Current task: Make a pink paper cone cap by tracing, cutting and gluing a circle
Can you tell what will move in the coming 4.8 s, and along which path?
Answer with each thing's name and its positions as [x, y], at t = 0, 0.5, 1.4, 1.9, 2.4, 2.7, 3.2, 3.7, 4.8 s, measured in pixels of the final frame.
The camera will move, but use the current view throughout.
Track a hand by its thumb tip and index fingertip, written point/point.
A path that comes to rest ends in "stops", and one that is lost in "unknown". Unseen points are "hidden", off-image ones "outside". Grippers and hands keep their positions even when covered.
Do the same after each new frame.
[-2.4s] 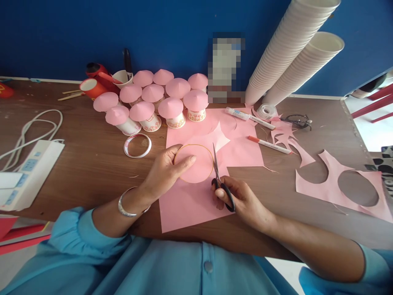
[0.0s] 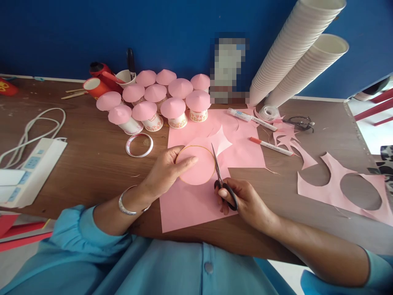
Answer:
pink paper circle: [196, 165] [194, 163] [192, 162] [191, 160] [188, 158] [187, 158] [189, 160] [194, 166] [194, 166]
left hand: [201, 157]/[198, 160] [199, 156]/[197, 158] [197, 154]/[198, 153] [196, 152]/[197, 152] [195, 150]/[195, 149] [194, 149]/[194, 149] [195, 152]/[196, 151] [201, 158]/[199, 160] [200, 158]/[196, 162]
right hand: [216, 188]/[224, 202] [214, 190]/[225, 202] [213, 193]/[225, 205] stops

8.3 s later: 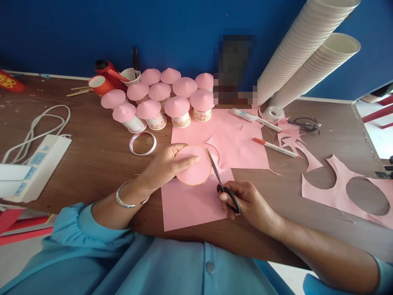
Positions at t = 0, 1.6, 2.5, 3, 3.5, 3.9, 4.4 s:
black-handled scissors: [222, 186] [221, 186] [221, 187] [227, 179] [218, 194] [202, 193] [261, 165]
pink paper circle: [193, 166] [190, 167] [188, 165] [186, 154] [189, 147] [194, 150] [194, 150]
left hand: [204, 157]/[198, 160] [201, 159]/[198, 160] [198, 157]/[195, 158] [192, 145]/[187, 150] [192, 142]/[191, 139] [196, 148]/[194, 144] [196, 148]/[193, 145]
right hand: [214, 196]/[228, 207] [214, 199]/[227, 207] [215, 199]/[229, 208] [216, 191]/[227, 197] [227, 186]/[217, 181] [212, 183]/[209, 185] [265, 164]/[268, 165]

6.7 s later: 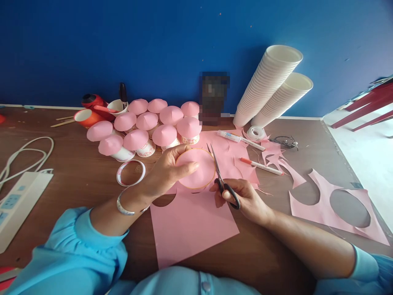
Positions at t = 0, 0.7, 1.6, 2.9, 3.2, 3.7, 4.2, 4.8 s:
left hand: [201, 165]/[197, 159] [201, 163]/[197, 163] [199, 162]/[193, 162] [197, 165]/[184, 166] [196, 166]/[185, 166] [197, 165]/[183, 166] [196, 165]/[186, 165] [195, 164]/[187, 164]
right hand: [219, 192]/[209, 195] [220, 192]/[211, 198] [221, 191]/[214, 198] [217, 193]/[218, 198] [217, 196]/[217, 198] [218, 194]/[218, 198] [217, 191]/[221, 200] [216, 191]/[229, 202]

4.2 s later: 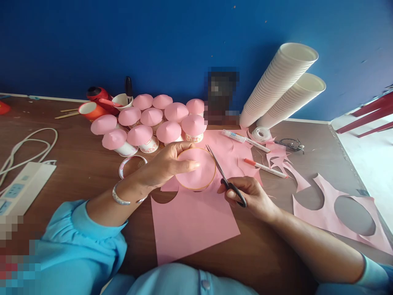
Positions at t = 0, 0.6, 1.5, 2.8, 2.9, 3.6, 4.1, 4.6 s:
black-handled scissors: [225, 179] [224, 180] [241, 169] [211, 224] [224, 216] [228, 238] [255, 161] [228, 157]
pink paper circle: [195, 168] [194, 168] [210, 169] [191, 165] [191, 163] [187, 155] [196, 165] [199, 168]
pink paper sheet with curved notch: [193, 223] [193, 223] [193, 223] [198, 227] [210, 219] [211, 237] [222, 219] [222, 219]
left hand: [201, 164]/[191, 163] [200, 163]/[191, 161] [216, 166]/[207, 167] [188, 159]/[181, 167] [188, 159]/[182, 166] [177, 160]/[183, 154] [185, 172]/[194, 163] [197, 176]/[192, 152]
right hand: [221, 190]/[224, 200] [220, 190]/[232, 202] [223, 185]/[226, 175] [221, 220]/[218, 211] [232, 213]/[229, 206] [236, 231]/[229, 223] [233, 175]/[236, 169] [211, 173]/[216, 166]

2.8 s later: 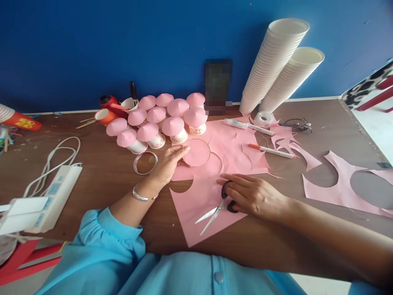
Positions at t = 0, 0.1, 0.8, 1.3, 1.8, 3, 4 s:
black-handled scissors: [220, 206] [232, 198] [237, 216] [256, 140] [230, 141] [231, 139] [226, 158]
pink paper circle: [196, 152] [196, 151] [190, 143] [199, 151] [203, 154] [203, 150] [187, 135]
pink paper sheet with curved notch: [208, 206] [218, 199] [219, 213] [229, 196] stops
left hand: [192, 147]/[187, 156] [192, 146]/[187, 155] [181, 148]/[187, 142] [190, 157]/[198, 150] [202, 160]/[195, 140] [202, 151]/[200, 153] [185, 134]/[187, 138]
right hand: [229, 201]/[225, 194] [239, 194]/[236, 188] [244, 209]/[237, 204] [235, 156]/[239, 152] [214, 157]/[219, 152] [216, 154]/[220, 151] [218, 169]/[226, 172]

